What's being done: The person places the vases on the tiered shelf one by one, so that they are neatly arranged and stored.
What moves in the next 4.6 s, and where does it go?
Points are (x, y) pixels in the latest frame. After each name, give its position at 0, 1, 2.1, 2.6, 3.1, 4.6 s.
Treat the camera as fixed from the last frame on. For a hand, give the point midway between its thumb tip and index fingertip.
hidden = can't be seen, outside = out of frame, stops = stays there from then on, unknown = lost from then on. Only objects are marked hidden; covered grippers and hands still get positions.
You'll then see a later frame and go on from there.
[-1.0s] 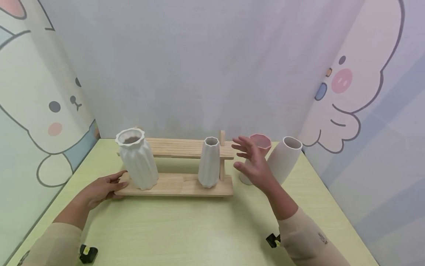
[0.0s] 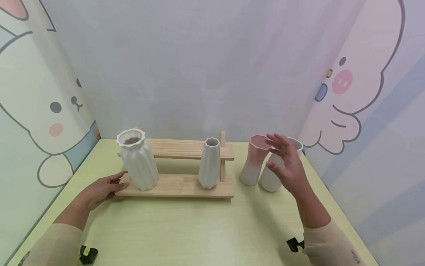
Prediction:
right hand: (271, 148) (310, 139) (295, 143) stops

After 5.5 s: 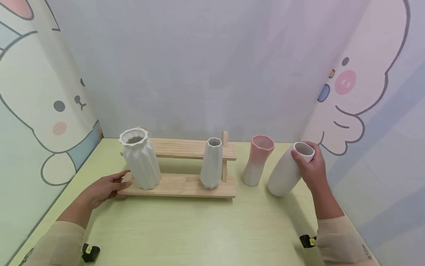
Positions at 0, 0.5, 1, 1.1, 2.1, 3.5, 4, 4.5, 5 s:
tall smooth white vase: (289, 169) (285, 174) (277, 179) (276, 179) (253, 193) (204, 203) (191, 195) (184, 180) (179, 162)
right hand: (300, 148) (294, 153) (285, 158) (284, 158) (254, 176) (196, 189) (182, 179) (174, 160) (168, 135)

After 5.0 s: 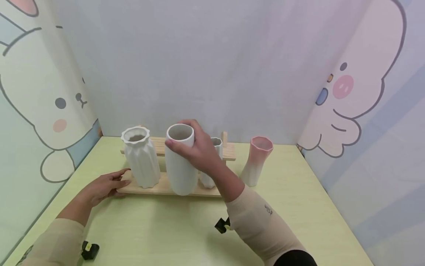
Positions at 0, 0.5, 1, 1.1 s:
tall smooth white vase: (181, 160) (178, 145) (174, 130) (172, 126)
right hand: (171, 135) (168, 113) (162, 95) (161, 92)

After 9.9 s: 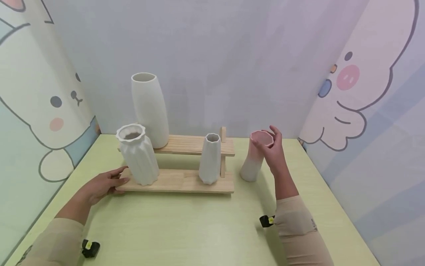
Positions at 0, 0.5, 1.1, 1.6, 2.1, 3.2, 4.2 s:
pink and white vase: (255, 156) (255, 156) (256, 156) (255, 156) (256, 156) (259, 157) (258, 133)
right hand: (265, 132) (261, 134) (261, 135) (262, 135) (261, 135) (267, 132) (266, 101)

